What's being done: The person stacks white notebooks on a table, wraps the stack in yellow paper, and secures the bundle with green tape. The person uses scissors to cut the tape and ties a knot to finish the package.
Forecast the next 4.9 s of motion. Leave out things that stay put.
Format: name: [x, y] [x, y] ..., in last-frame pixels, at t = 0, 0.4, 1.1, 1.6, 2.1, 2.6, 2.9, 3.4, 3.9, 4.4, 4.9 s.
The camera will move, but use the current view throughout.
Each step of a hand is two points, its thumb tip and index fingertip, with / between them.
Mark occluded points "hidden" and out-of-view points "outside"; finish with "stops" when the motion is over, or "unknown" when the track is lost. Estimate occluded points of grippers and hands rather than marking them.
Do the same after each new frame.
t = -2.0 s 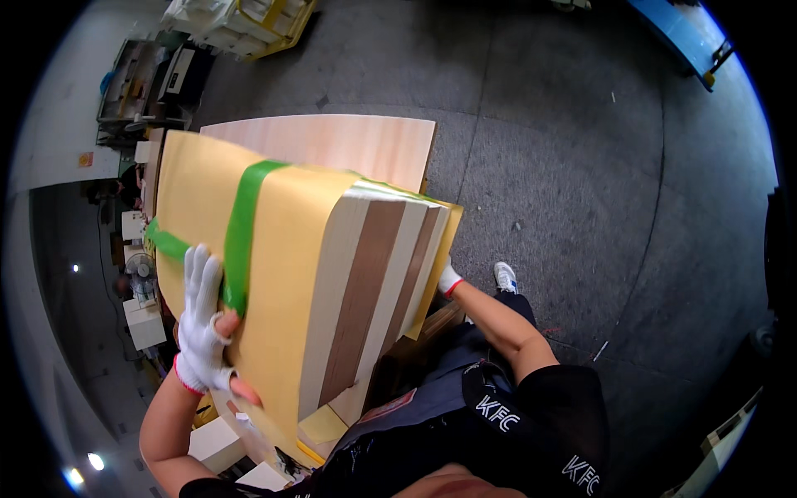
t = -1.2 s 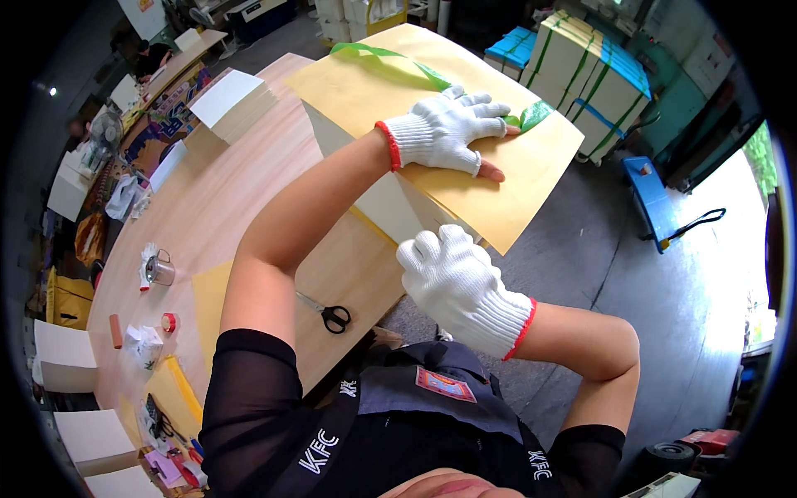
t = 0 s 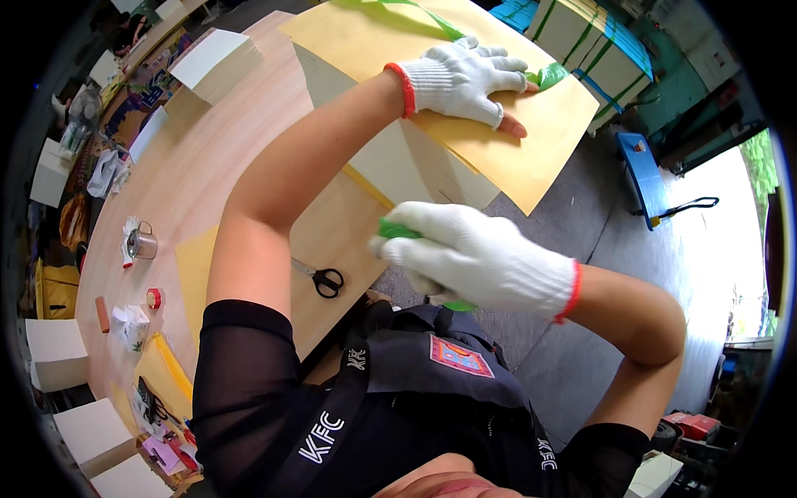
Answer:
green plastic tape: [539, 78] [542, 79] [481, 132] [541, 117] [476, 95] [387, 76] [376, 94] [486, 137] [480, 147] [484, 150] [524, 86]
left hand: [522, 136]/[532, 84] [522, 137]/[532, 86] [516, 109]/[532, 85] [502, 108]/[524, 87] [511, 112]/[497, 99] [467, 77]/[449, 55] [457, 77]/[465, 71] [502, 67]/[496, 48] [512, 57]/[520, 51] [530, 67]/[526, 73] [513, 82]/[507, 90]
right hand: [395, 244]/[398, 245] [364, 249]/[373, 259] [512, 109]/[524, 136] [651, 155]/[650, 164] [520, 110]/[522, 107] [422, 208]/[422, 205] [372, 275]/[371, 269] [368, 281]/[369, 276] [366, 244]/[377, 269] [541, 76]/[518, 86] [617, 160]/[606, 167]

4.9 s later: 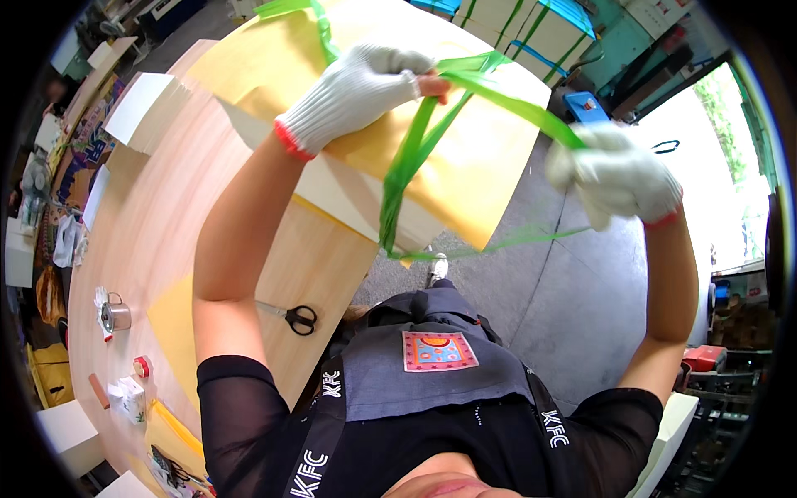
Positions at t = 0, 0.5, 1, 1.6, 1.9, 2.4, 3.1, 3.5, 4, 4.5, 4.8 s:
notebook stack wrapped in yellow paper: [380, 131] [380, 131] [380, 131] [380, 131] [380, 131] [380, 131] [380, 131] [380, 131] [343, 144] [261, 183] [262, 194]
green plastic tape: [455, 87] [417, 94] [408, 135] [440, 121] [435, 125] [433, 132] [402, 108] [421, 109] [393, 128] [222, 157] [227, 229]
left hand: [441, 86]/[436, 95] [406, 106]/[394, 124] [377, 127]/[370, 113] [494, 173]/[504, 160] [515, 158]/[514, 142] [418, 118]/[415, 120] [278, 42]/[254, 100] [246, 1]/outside [227, 37]/[219, 40] [171, 43]/[176, 45] [169, 38]/[176, 40]
right hand: [572, 151]/[560, 158] [569, 37]/[563, 38] [439, 113]/[400, 72] [462, 108]/[439, 96] [469, 124]/[451, 104] [441, 94]/[440, 94] [444, 103]/[438, 102] [497, 102]/[508, 93] [528, 221]/[525, 222] [413, 231]/[417, 229] [415, 219]/[409, 226]

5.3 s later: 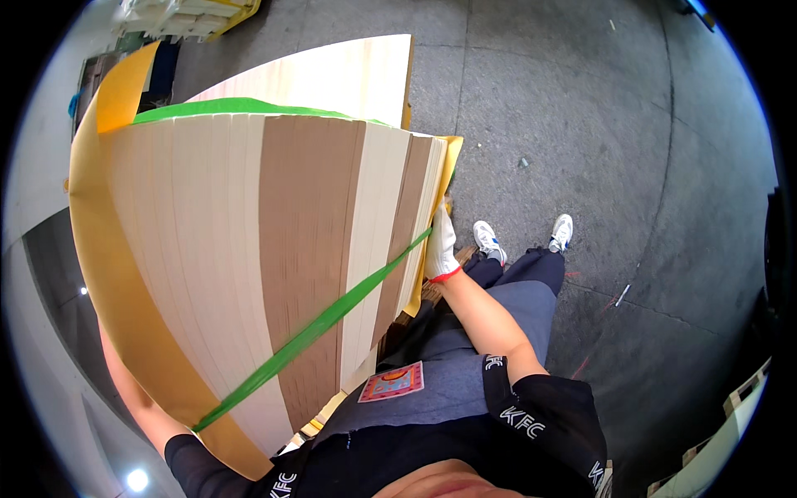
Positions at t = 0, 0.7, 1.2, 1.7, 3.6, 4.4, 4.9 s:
notebook stack wrapped in yellow paper: [261, 255] [281, 222] [290, 225] [288, 221] [250, 206] [198, 258] [184, 308]
green plastic tape: [311, 330] [252, 304] [201, 305] [182, 236] [211, 223] [206, 268] [198, 325]
left hand: [110, 220]/[118, 209] [138, 249]/[144, 235] [164, 320]/[169, 304] [197, 360]/[199, 339] [243, 395]/[273, 382] [325, 423]/[324, 429] [295, 416]/[288, 416]
right hand: [440, 198]/[421, 188] [430, 182]/[410, 178] [416, 129]/[395, 131] [442, 159]/[428, 163] unknown

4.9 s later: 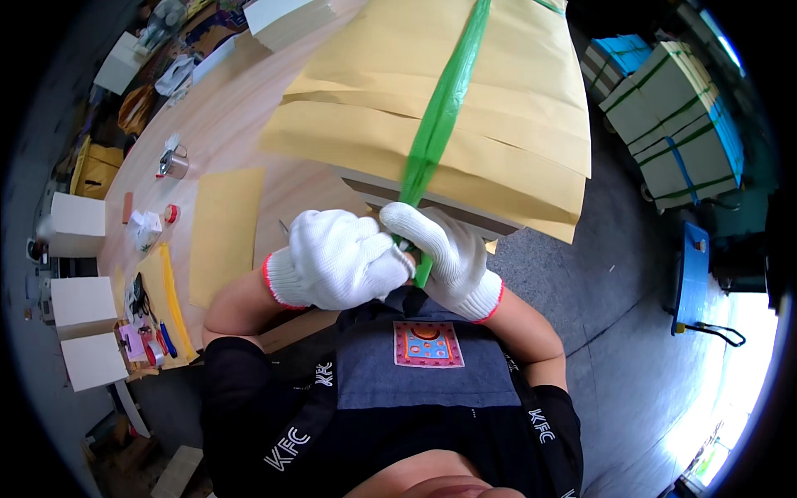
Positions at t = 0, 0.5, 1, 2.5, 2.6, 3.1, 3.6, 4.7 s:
notebook stack wrapped in yellow paper: [436, 124] [451, 123] [516, 152] [524, 129] stops
green plastic tape: [430, 143] [442, 143] [578, 163] [631, 190] [643, 194] [649, 212] [664, 209] [508, 167]
left hand: [398, 269]/[387, 263] [378, 167]/[385, 157] [440, 213]/[444, 198] [620, 179]/[641, 179] [626, 179]/[647, 176] [624, 201]/[631, 195] [667, 224]/[641, 221] [471, 138]/[422, 221]
right hand: [401, 257]/[389, 219] [439, 230]/[421, 248] [592, 252]/[577, 277] [535, 321]/[531, 321] [545, 327]/[545, 320] [739, 157]/[728, 189] [752, 246]/[752, 273] [557, 187]/[561, 187]

